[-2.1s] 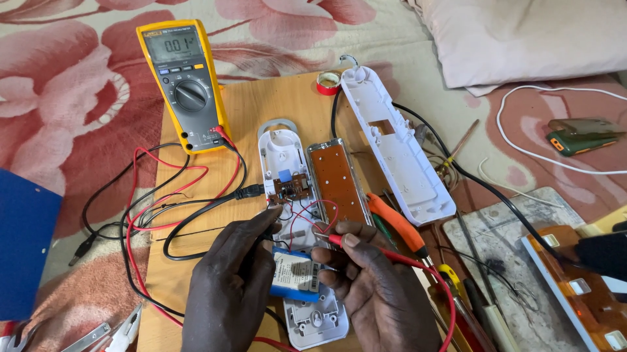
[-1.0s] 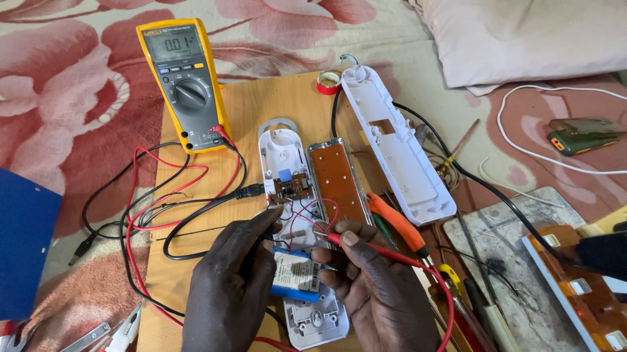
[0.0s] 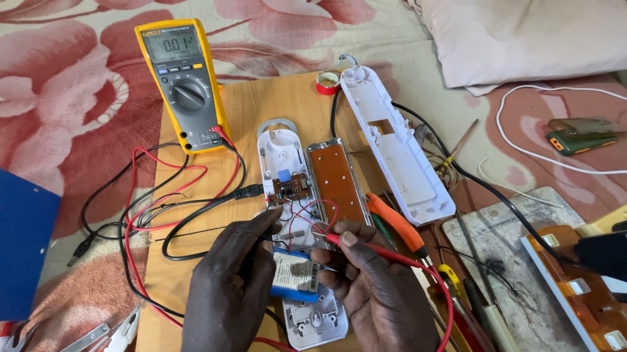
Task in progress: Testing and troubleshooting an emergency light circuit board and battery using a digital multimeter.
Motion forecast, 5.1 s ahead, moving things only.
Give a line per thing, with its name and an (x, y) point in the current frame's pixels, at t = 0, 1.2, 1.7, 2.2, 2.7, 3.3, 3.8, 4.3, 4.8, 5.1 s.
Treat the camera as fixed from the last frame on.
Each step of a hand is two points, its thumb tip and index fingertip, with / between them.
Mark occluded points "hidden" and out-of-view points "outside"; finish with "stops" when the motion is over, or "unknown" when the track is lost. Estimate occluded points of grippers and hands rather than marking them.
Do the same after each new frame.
left hand: (265, 247)/(280, 209) (256, 240)/(269, 202) stops

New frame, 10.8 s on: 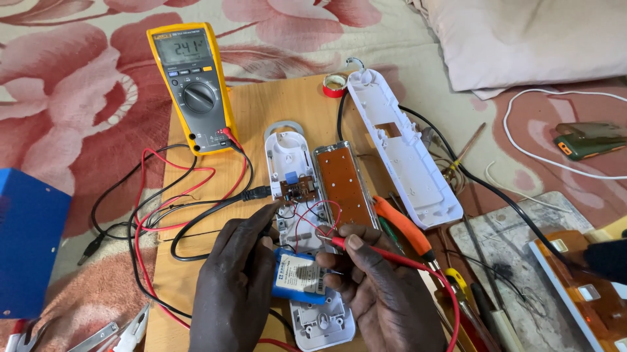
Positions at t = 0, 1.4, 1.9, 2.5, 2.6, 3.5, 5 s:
red multimeter probe: (379, 253) (361, 281) (236, 291) hidden hidden hidden hidden
black multimeter probe: (254, 255) (235, 241) (205, 253) (217, 250) (219, 254) hidden hidden
blue battery pack with white label: (300, 277) (300, 277) (301, 262) (296, 276) (302, 276) (303, 274) (308, 280)
thin red battery wire: (337, 203) (285, 218) stops
left hand: (265, 241)/(276, 205) (249, 240)/(252, 197) (226, 227)/(243, 219) (228, 234)/(233, 222) (235, 237)/(237, 221) (260, 231)/(270, 220) (289, 248)/(285, 201)
right hand: (357, 240)/(345, 230) (329, 257)/(334, 241) (263, 297)/(226, 267) (300, 259)/(301, 239) (318, 255)/(319, 236) (268, 302)/(246, 289) (305, 255)/(305, 234)

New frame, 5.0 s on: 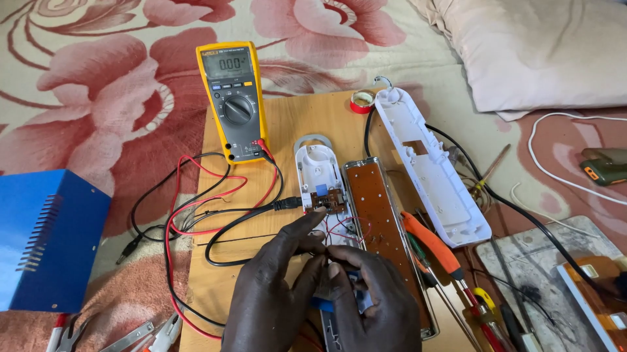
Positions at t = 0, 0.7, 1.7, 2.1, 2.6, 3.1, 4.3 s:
left hand: (321, 259)/(320, 213) (324, 262)/(326, 236) (329, 259)/(329, 252) (325, 259)/(330, 254) (328, 259)/(331, 254) (332, 261)/(329, 261) (331, 267)/(327, 265)
right hand: (337, 267)/(335, 246) (339, 265)/(339, 255) (342, 268)/(341, 259) (345, 267)/(344, 258) (345, 262)/(348, 259) (359, 262)/(351, 259) (343, 272)/(344, 269)

